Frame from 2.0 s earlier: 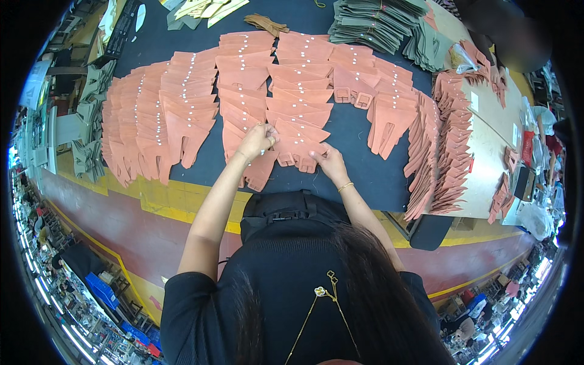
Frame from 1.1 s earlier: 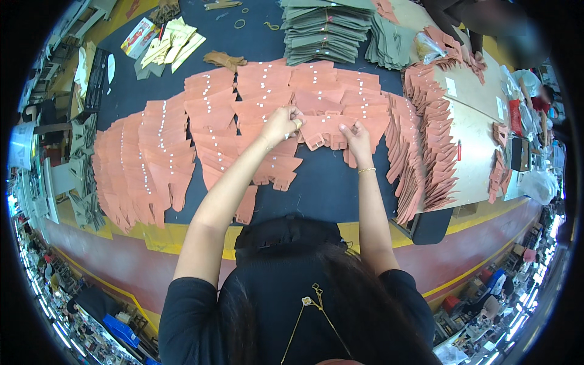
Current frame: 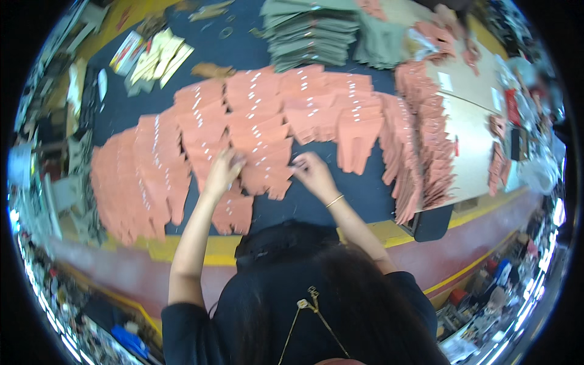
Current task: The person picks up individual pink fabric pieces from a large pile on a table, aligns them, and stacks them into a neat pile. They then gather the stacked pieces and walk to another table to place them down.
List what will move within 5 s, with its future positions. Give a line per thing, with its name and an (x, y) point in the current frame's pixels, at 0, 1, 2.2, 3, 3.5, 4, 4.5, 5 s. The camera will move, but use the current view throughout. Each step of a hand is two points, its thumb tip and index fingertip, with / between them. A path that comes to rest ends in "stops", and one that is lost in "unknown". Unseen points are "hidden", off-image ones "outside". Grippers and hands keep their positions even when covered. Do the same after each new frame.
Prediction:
left hand: (243, 161)/(238, 157) (244, 170)/(239, 167) (246, 172)/(242, 168) (241, 173)/(240, 170) (242, 173)/(239, 170) (243, 174)/(240, 170) (240, 175)/(241, 171) (245, 174)/(242, 172)
right hand: (294, 169)/(298, 162) (283, 182)/(291, 174) (285, 185)/(290, 181) (284, 184)/(287, 182) (285, 183)/(288, 181) (284, 183)/(289, 182) stops

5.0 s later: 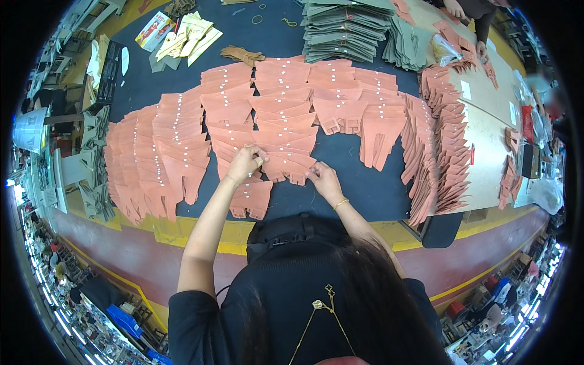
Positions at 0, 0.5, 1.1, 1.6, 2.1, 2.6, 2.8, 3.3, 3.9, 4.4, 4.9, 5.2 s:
pink fabric piece bundle: (287, 166) (287, 165) (341, 135) (341, 123) (341, 123) (341, 123) (341, 123) hidden hidden hidden hidden hidden
pink fabric piece bundle: hidden hidden hidden (286, 154) (288, 155) (305, 166) (307, 160) (343, 137) (339, 134) stops
left hand: (266, 159)/(263, 158) (266, 160)/(263, 154) (319, 130)/(317, 129) (279, 122)/(278, 113) (267, 155)/(267, 143) (283, 161)/(282, 155) (285, 161)/(284, 156) (326, 131)/(328, 120) (276, 141)/(276, 130) (268, 141)/(266, 134) (268, 142)/(270, 133) (274, 154)/(280, 150)
right hand: (307, 172)/(312, 170) (309, 171)/(314, 170) (358, 138)/(358, 138) (364, 130)/(372, 124) (304, 156)/(315, 143) (313, 167)/(315, 163) (314, 160)/(316, 156) (354, 137)/(358, 132) (316, 156)/(322, 150) (309, 156)/(316, 145) (308, 147)/(311, 146) (308, 159)/(313, 148)

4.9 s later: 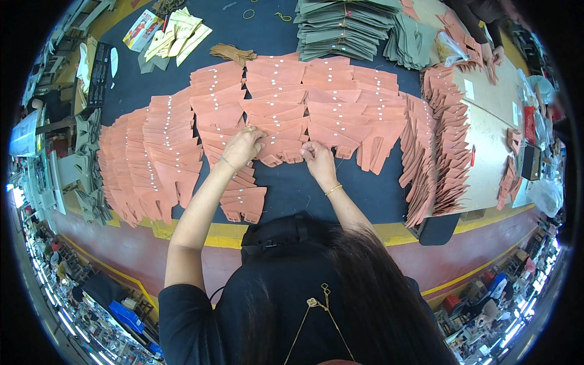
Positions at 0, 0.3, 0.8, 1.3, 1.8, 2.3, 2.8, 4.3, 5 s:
pink fabric piece bundle: (281, 149) (288, 153) (336, 158) (338, 152) (336, 150) (336, 150) (336, 150) hidden hidden
pink fabric piece bundle: hidden hidden (281, 136) (281, 136) (281, 136) (279, 139) (273, 135) (335, 160) (331, 154)
left hand: (261, 145)/(263, 136) (267, 159)/(274, 155) (315, 147)/(323, 139) (314, 136)/(320, 126) (264, 134)/(263, 123) (265, 136)/(264, 127) (262, 132)/(259, 126) (317, 151)/(314, 140) (259, 123)/(256, 119)
right hand: (303, 149)/(306, 148) (303, 163)/(308, 151) (341, 161)/(343, 159) (348, 152)/(358, 151) (312, 154)/(314, 150) (291, 151)/(293, 145) (291, 138)/(295, 130) (350, 152)/(358, 139) (292, 123)/(291, 114)

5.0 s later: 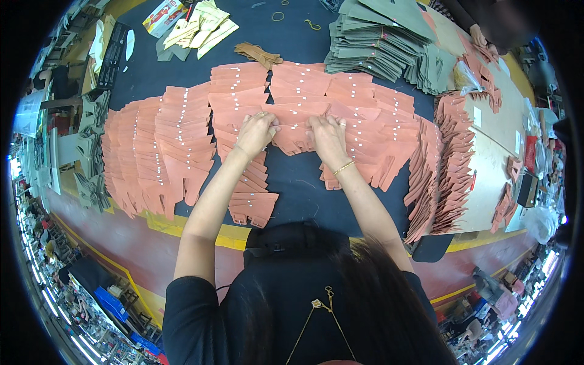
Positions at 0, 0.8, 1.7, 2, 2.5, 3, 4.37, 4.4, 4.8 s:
pink fabric piece bundle: (294, 130) (293, 155) (348, 185) (339, 184) (339, 184) (339, 184) (339, 184) (339, 184) hidden
pink fabric piece bundle: hidden (295, 122) (295, 122) (295, 122) (294, 122) (286, 126) (282, 124) (284, 124) (326, 205)
left hand: (277, 129)/(275, 125) (279, 162)/(277, 156) (335, 173)/(332, 160) (307, 140)/(306, 130) (280, 122)/(280, 104) (265, 129)/(263, 124) (269, 123)/(270, 106) (267, 126)/(270, 111) (313, 199)/(310, 196)
right hand: (310, 133)/(310, 124) (309, 166)/(313, 160) (356, 182)/(364, 176) (352, 158)/(359, 153) (308, 124)/(308, 113) (296, 130)/(298, 127) (296, 136)/(297, 132) (296, 143)/(296, 139) (341, 199)/(343, 195)

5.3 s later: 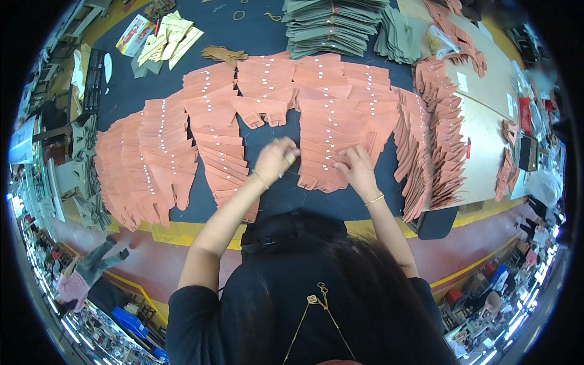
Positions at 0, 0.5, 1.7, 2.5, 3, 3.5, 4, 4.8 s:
pink fabric piece bundle: (263, 109) (267, 108) (319, 196) (324, 185) (324, 185) hidden hidden hidden
pink fabric piece bundle: hidden hidden (269, 98) (269, 98) (262, 101) (295, 186) (325, 195) (325, 190)
left hand: (296, 151)/(290, 146) (252, 103)/(250, 98) (308, 186)/(308, 177) (266, 106)/(264, 98) (253, 105)/(251, 93) (276, 182)/(279, 173) (307, 190)/(311, 181) (250, 87)/(250, 76)
right hand: (338, 161)/(343, 156) (280, 105)/(282, 98) (330, 191)/(335, 190) (313, 132)/(318, 125) (282, 98)/(285, 92) (314, 183)/(320, 180) (341, 194)/(346, 190) (282, 87)/(285, 79)

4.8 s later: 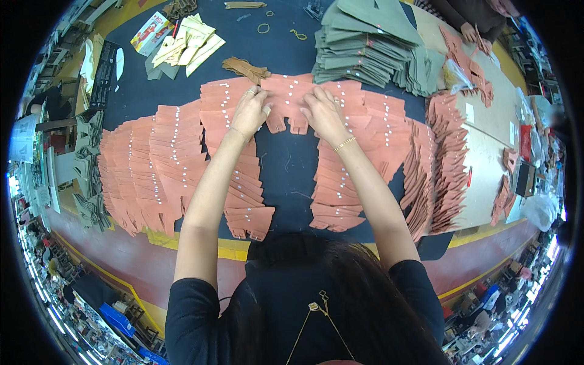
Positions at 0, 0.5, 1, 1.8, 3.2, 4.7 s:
pink fabric piece bundle: (287, 111) (283, 116) (316, 211) (332, 222) stops
pink fabric piece bundle: hidden hidden (290, 99) (290, 99) (288, 99) (324, 250)
left hand: (270, 106)/(271, 95) (272, 116)/(276, 109) (298, 203)/(299, 192) (318, 218)/(321, 203) (276, 93)/(264, 84) (317, 243)/(318, 237)
right hand: (303, 111)/(307, 102) (291, 117)/(293, 107) (329, 204)/(331, 195) (344, 223)/(352, 212) (288, 100)/(290, 80) (334, 250)/(337, 234)

